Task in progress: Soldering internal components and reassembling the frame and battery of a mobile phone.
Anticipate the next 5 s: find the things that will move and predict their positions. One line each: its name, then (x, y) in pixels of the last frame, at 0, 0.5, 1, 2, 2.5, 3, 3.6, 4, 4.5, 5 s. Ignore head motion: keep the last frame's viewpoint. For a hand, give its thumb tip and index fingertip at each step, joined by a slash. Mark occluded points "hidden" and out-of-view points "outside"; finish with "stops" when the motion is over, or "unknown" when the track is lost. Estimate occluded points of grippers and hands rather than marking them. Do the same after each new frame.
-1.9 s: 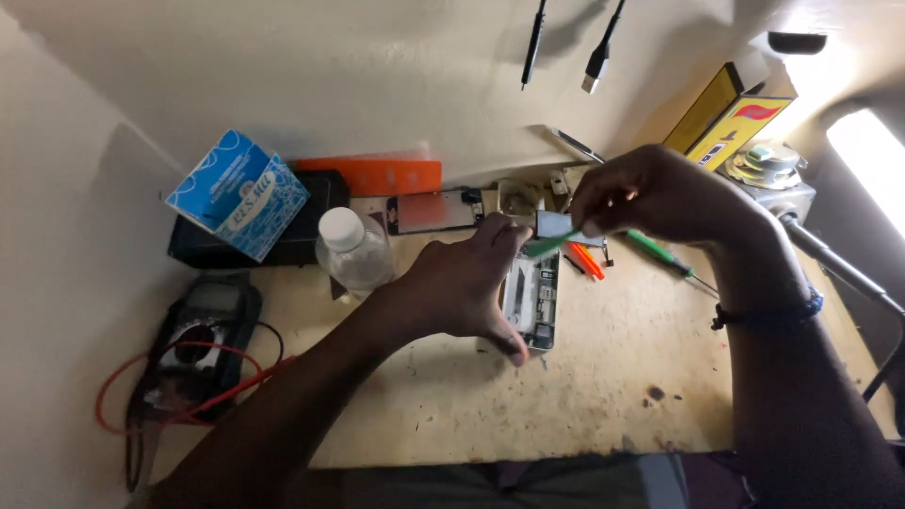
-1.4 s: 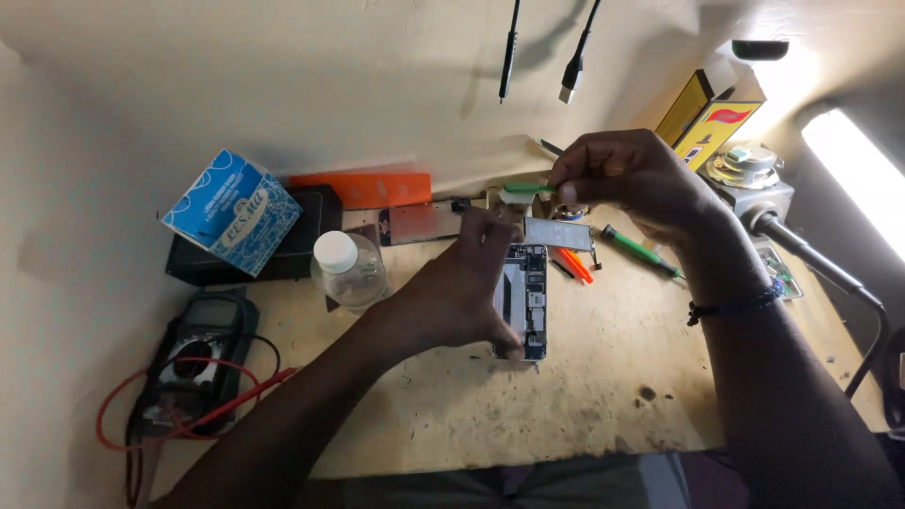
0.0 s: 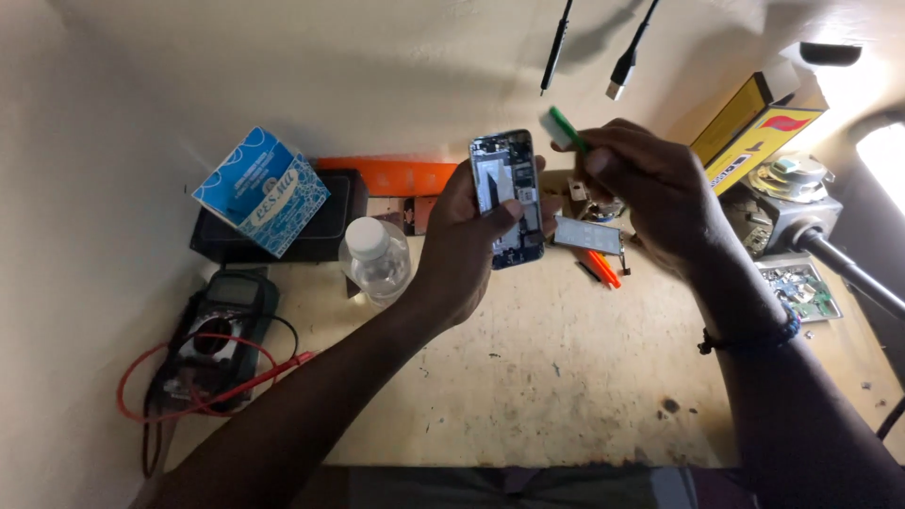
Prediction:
green toothbrush: (578, 143) (561, 158) (561, 156) (564, 181) (560, 202) (604, 143) (567, 211) (554, 224) (568, 201) (606, 181)
left hand: (521, 203)/(514, 161) (525, 215)/(533, 174) (528, 214)/(535, 169) (528, 218)/(539, 176) (527, 217)/(538, 175) (532, 218)/(536, 172) (493, 172)/(527, 171) (497, 177)/(535, 182) (499, 180)/(539, 186) (486, 177)/(539, 185)
right hand: (588, 164)/(568, 148) (582, 159)/(573, 151) (585, 158)/(575, 154) (583, 175)/(575, 177) (576, 194)/(571, 192) (621, 165)/(618, 156) (586, 211)/(579, 204) (568, 210)/(567, 219) (583, 204)/(581, 198) (563, 214)/(565, 205)

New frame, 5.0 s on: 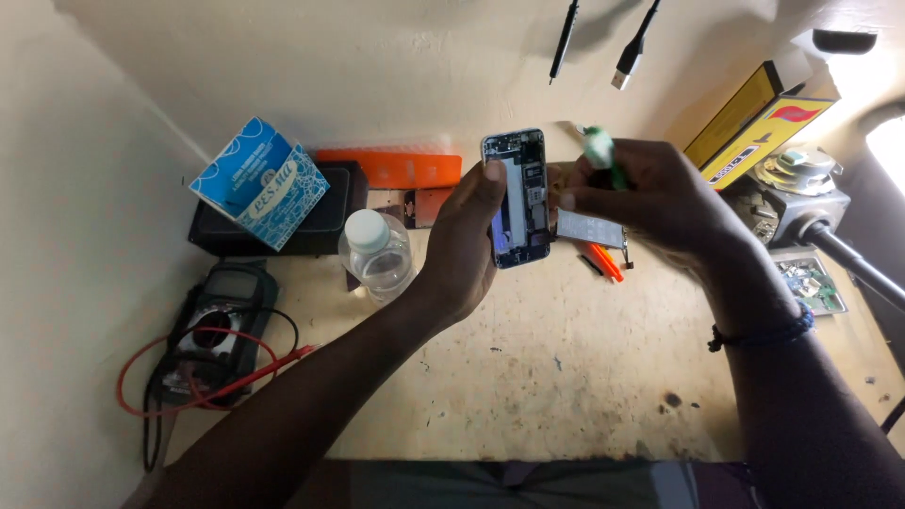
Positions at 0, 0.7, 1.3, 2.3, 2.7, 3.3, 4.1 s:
opened mobile phone body: (516, 198) (523, 190) (559, 141) (562, 140) (561, 140) (564, 133) (554, 138)
green toothbrush: (612, 170) (598, 176) (646, 152) (653, 150) (653, 153) (651, 150) (642, 153)
left hand: (490, 165)/(544, 174) (489, 166)/(540, 157) (532, 204)/(544, 180) (536, 195)/(548, 188) (539, 196)/(544, 190) (534, 193)/(545, 185) (523, 198)/(531, 177)
right hand: (567, 204)/(570, 195) (554, 205)/(554, 198) (581, 168)/(579, 162) (585, 167)/(579, 157) (583, 166)/(578, 154) (585, 160)/(580, 150) (573, 165)/(570, 155)

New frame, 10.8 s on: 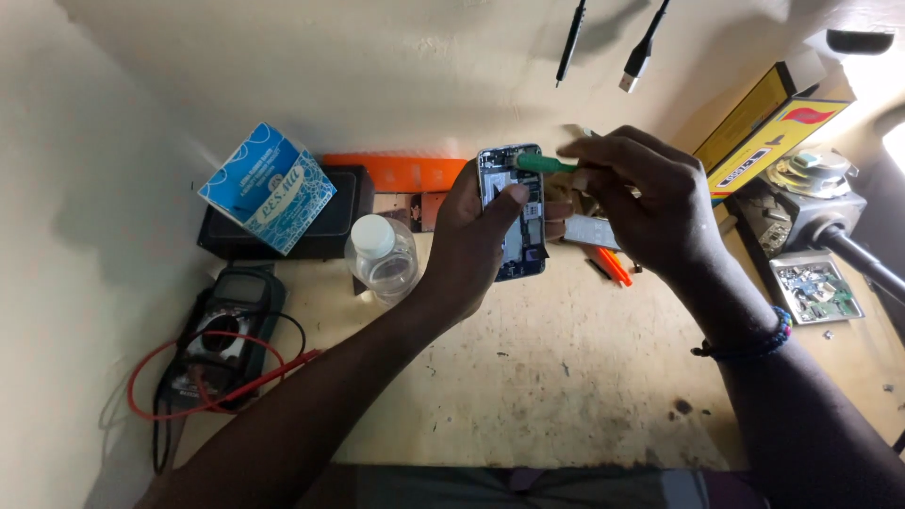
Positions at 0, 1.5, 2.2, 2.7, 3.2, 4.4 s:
green toothbrush: (561, 167) (563, 164) (609, 129) (603, 135) (594, 143) (615, 129)
left hand: (522, 188)/(526, 169) (484, 168)/(541, 179) (485, 175)/(553, 172) (486, 176)/(559, 179) (475, 170)/(550, 180) (473, 176)/(540, 158)
right hand: (571, 169)/(563, 154) (592, 169)/(577, 182) (622, 139)/(609, 141) (615, 143)/(602, 145) (602, 155)/(598, 143) (619, 147)/(612, 149)

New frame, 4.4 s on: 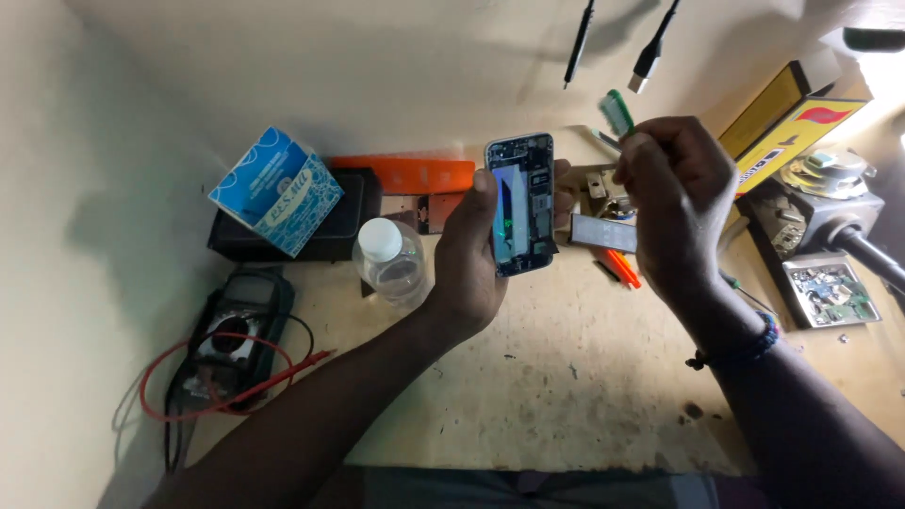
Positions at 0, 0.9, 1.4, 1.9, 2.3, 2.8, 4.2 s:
green toothbrush: (626, 129) (608, 135) (607, 136) (607, 135) (609, 134) (608, 136) (620, 142)
right hand: (631, 147)/(623, 149) (617, 152)/(602, 158) (615, 150)/(602, 158) (617, 151)/(604, 158) (618, 152)/(604, 158) (619, 151)/(603, 156) (598, 164)/(597, 164)

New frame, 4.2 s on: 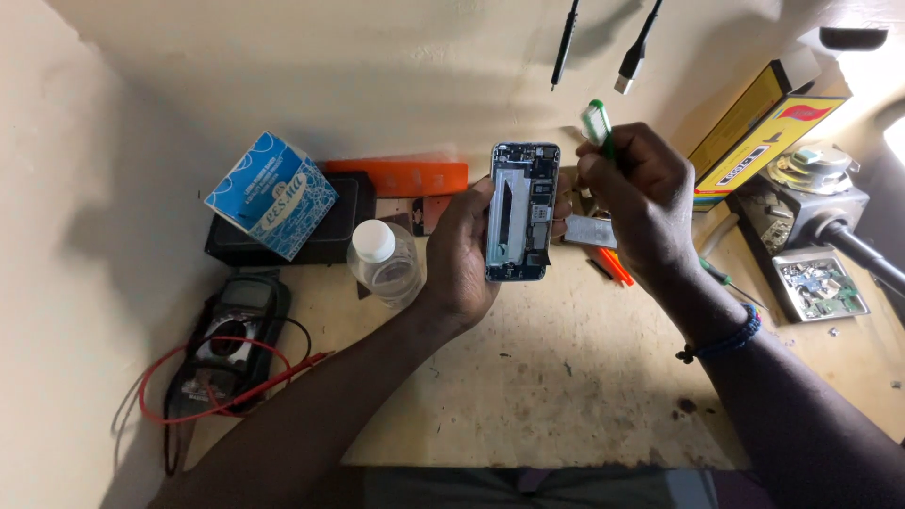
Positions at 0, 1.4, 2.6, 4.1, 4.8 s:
green toothbrush: (607, 141) (572, 190) (579, 181) (595, 173) (601, 165)
left hand: (487, 179)/(545, 168) (485, 185)/(521, 183) (535, 222)/(525, 176) (520, 219)/(522, 166) (542, 223)/(525, 175)
right hand: (585, 163)/(584, 163) (530, 221)/(550, 188) (536, 210)/(549, 195) (555, 199)/(559, 182) (560, 191)/(564, 173)

